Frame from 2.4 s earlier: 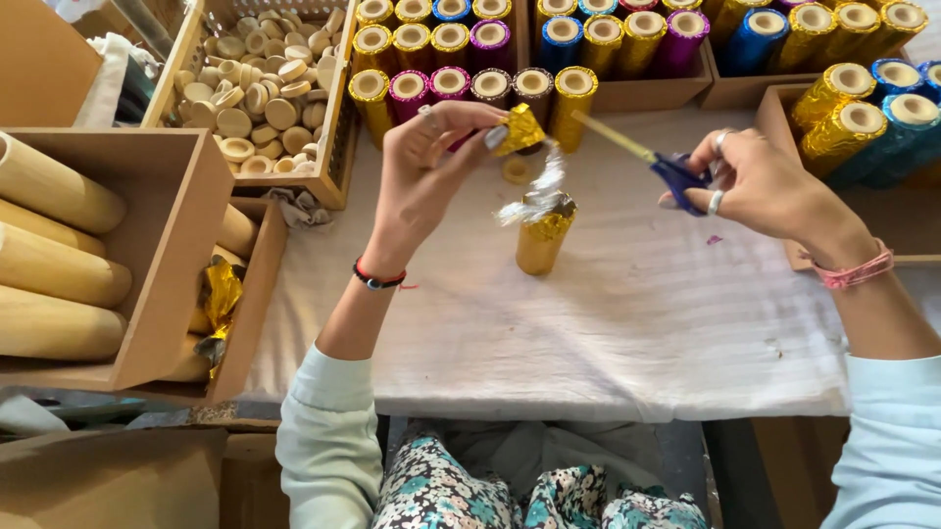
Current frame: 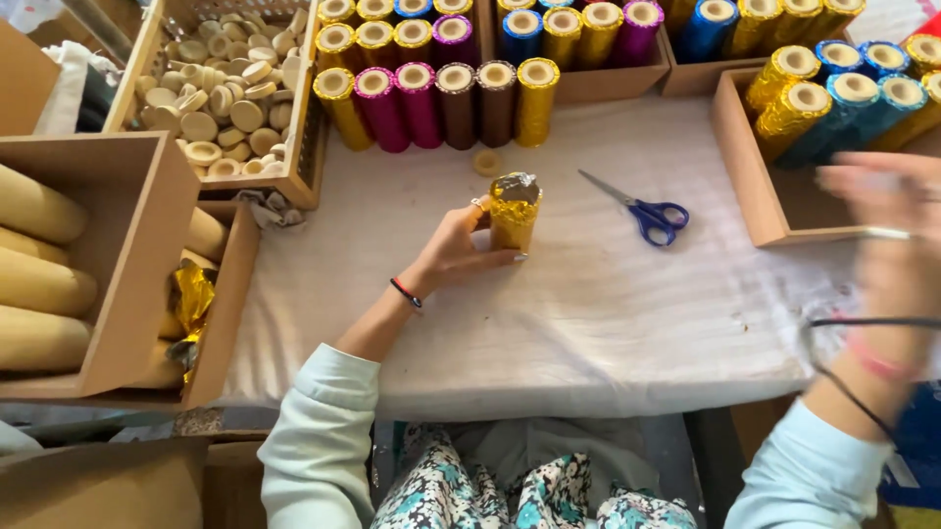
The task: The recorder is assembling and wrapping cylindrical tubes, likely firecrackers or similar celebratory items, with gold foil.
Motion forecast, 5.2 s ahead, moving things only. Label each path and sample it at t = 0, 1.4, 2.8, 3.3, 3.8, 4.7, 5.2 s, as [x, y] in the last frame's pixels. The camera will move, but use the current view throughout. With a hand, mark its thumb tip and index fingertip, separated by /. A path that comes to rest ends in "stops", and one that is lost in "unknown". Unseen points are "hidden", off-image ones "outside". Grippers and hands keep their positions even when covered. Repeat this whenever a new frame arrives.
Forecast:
blue-handled scissors: [640, 210] [640, 210] [588, 206] [583, 207] [577, 202] [640, 161] [686, 189]
left hand: [520, 259]/[517, 202] [514, 255]/[501, 200] [522, 221]/[526, 182] [522, 221]/[523, 183] [522, 222]/[521, 185] [529, 238]/[518, 166] [530, 257]/[532, 209]
right hand: [797, 178]/[788, 177] [662, 239]/[685, 224] [616, 249]/[645, 206] [613, 253]/[643, 209] [615, 241]/[633, 204] [658, 203]/[677, 185] [691, 209]/[700, 204]

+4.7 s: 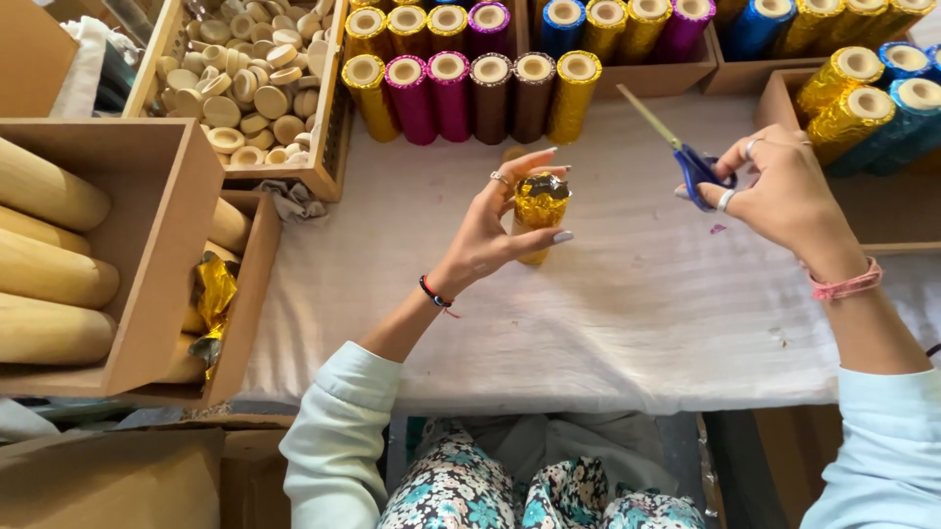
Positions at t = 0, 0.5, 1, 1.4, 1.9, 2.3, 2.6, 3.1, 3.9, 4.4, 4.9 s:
gold foil-wrapped tube: [538, 217] [541, 207] [502, 184] [527, 198] [530, 191] [532, 200] stops
blue-handled scissors: [684, 154] [727, 184] [727, 199] stops
left hand: [561, 235]/[553, 157] [557, 253]/[561, 202] [533, 228]/[523, 184] [522, 221]/[496, 167] [509, 208]/[506, 187] [513, 210]/[521, 186] [516, 207]/[520, 192] [519, 208]/[522, 189] [528, 191]/[546, 178] [545, 242]/[540, 188] [541, 246]/[528, 212]
right hand: [697, 198]/[719, 180] [728, 204]/[737, 199] [561, 237]/[565, 205] [560, 225]/[587, 175] [525, 245]/[529, 196] [531, 237]/[534, 197] [538, 220]/[544, 170] [537, 220]/[558, 185] [539, 226]/[553, 177] [564, 222]/[564, 165] [568, 208]/[566, 158]

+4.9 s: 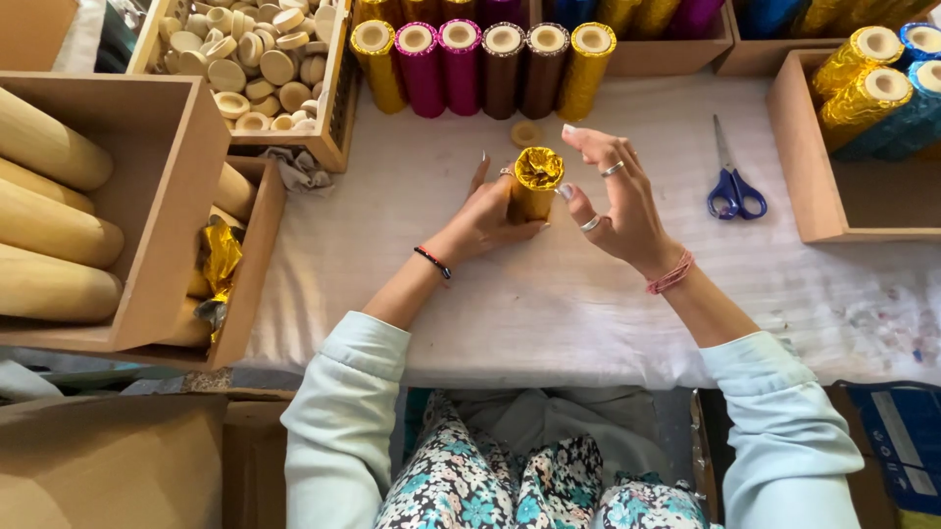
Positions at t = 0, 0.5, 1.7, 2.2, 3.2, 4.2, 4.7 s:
gold foil-wrapped tube: [535, 185] [534, 187] [559, 182] [554, 198] stops
left hand: [543, 227]/[530, 193] [543, 228]/[528, 195] [538, 234]/[537, 171] [531, 205]/[533, 154] [545, 204]/[552, 179] [555, 203]/[552, 185] [553, 204]/[552, 185]
right hand: [572, 186]/[571, 134] [539, 159]/[534, 133] [589, 149]/[580, 140] [570, 161]/[558, 151] [569, 208]/[569, 187] [558, 224]/[571, 216] [567, 218]/[579, 203]

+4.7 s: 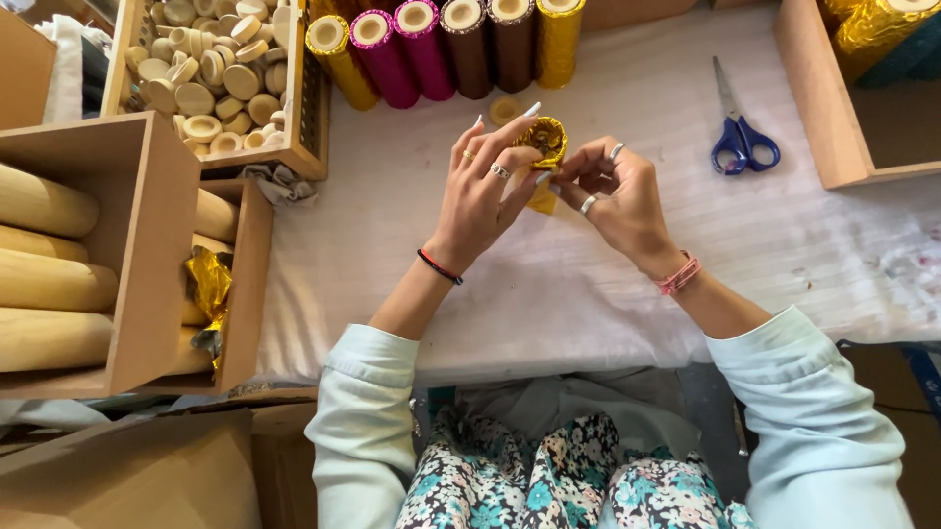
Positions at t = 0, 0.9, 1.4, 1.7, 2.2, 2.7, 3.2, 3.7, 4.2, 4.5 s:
gold foil-wrapped tube: [543, 163] [541, 158] [536, 155] [532, 160] [524, 152] stops
round wooden cap: [504, 110] [504, 110] [504, 110] [504, 110] [516, 77] [538, 91] [559, 105] [517, 137] [518, 132] [518, 129]
left hand: [539, 173]/[534, 154] [542, 173]/[521, 133] [549, 195]/[530, 143] [549, 202]/[521, 144] [538, 200]/[514, 150] [533, 198]/[513, 149] [535, 198]/[518, 151] [542, 202]/[515, 143] [543, 199]/[497, 108] [539, 193]/[493, 105]
right hand: [557, 186]/[568, 169] [563, 166]/[558, 138] [568, 190]/[555, 147] [552, 146]/[534, 93] [525, 123]/[527, 91] [532, 117]/[528, 93] [547, 119]/[558, 90] [552, 147]/[520, 133] [542, 164]/[509, 136] [545, 161]/[511, 135]

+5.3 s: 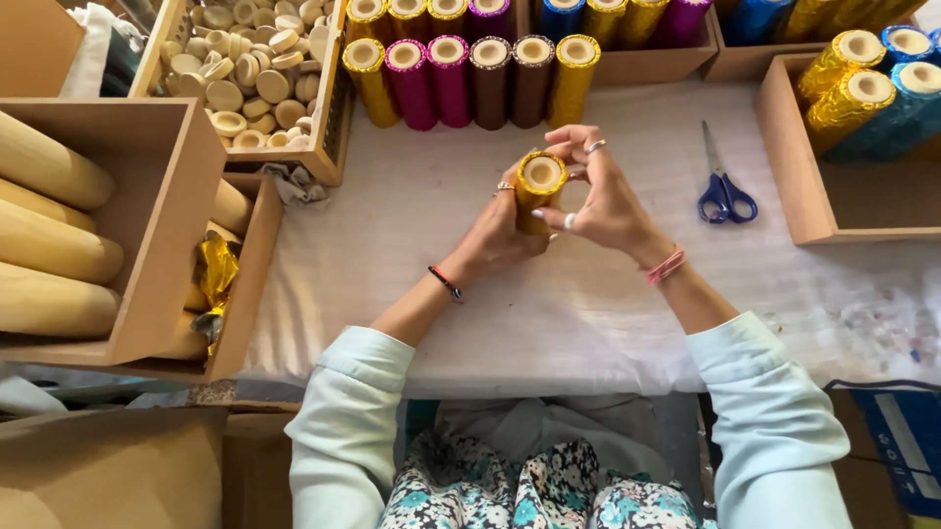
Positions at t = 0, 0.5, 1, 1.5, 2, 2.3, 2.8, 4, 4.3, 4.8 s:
gold foil-wrapped tube: [537, 193] [540, 184] [571, 156] [608, 76] [593, 73] stops
round wooden cap: [543, 172] [545, 169] [593, 126] [622, 46] [602, 42] stops
left hand: [547, 223]/[521, 146] [551, 213]/[520, 143] [554, 226]/[549, 181] [552, 225]/[546, 181] [552, 229]/[543, 179] stops
right hand: [538, 212]/[557, 136] [527, 213]/[567, 155] [584, 183]/[622, 101] [612, 103]/[647, 43] [601, 133]/[639, 84] [604, 129]/[639, 85] [610, 129]/[638, 80] [591, 114]/[610, 79] [588, 128]/[608, 76] [583, 126]/[606, 76]

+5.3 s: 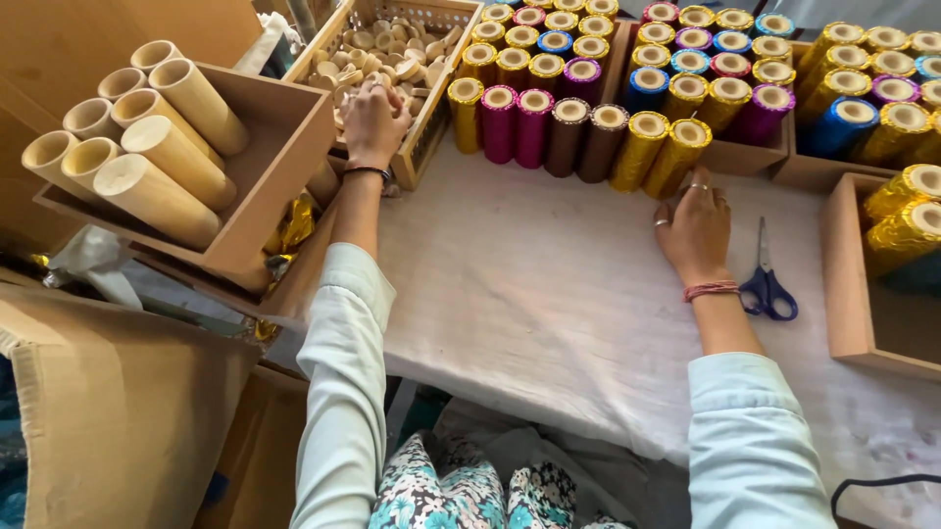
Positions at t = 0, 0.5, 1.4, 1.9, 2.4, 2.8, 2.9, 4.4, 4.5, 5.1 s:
bare wooden tube: [201, 107] [201, 107] [201, 107] [220, 105] [575, 172] [580, 200] [580, 200] [600, 222] [587, 220] [632, 232]
small white cloth: [390, 187] [390, 187] [390, 187] [390, 187] [390, 187] [390, 187] [390, 187] [633, 196] [624, 200] [668, 207]
left hand: [403, 103]/[397, 105] [519, 138]/[519, 132] [306, 71]/[279, 47] [255, 63]/[214, 54] [588, 173]/[562, 123] [567, 208]/[537, 151] [495, 182]/[460, 175] [602, 249]/[592, 202] [591, 255]/[585, 201] [622, 272]/[600, 214]
right hand: [662, 207]/[696, 166] [664, 205]/[698, 166] [665, 203]/[698, 160] [672, 217]/[704, 179] [676, 215]/[711, 174] [676, 218]/[710, 177] [675, 217]/[708, 175] [620, 239]/[618, 208] [616, 237]/[611, 208] [674, 213]/[678, 204]

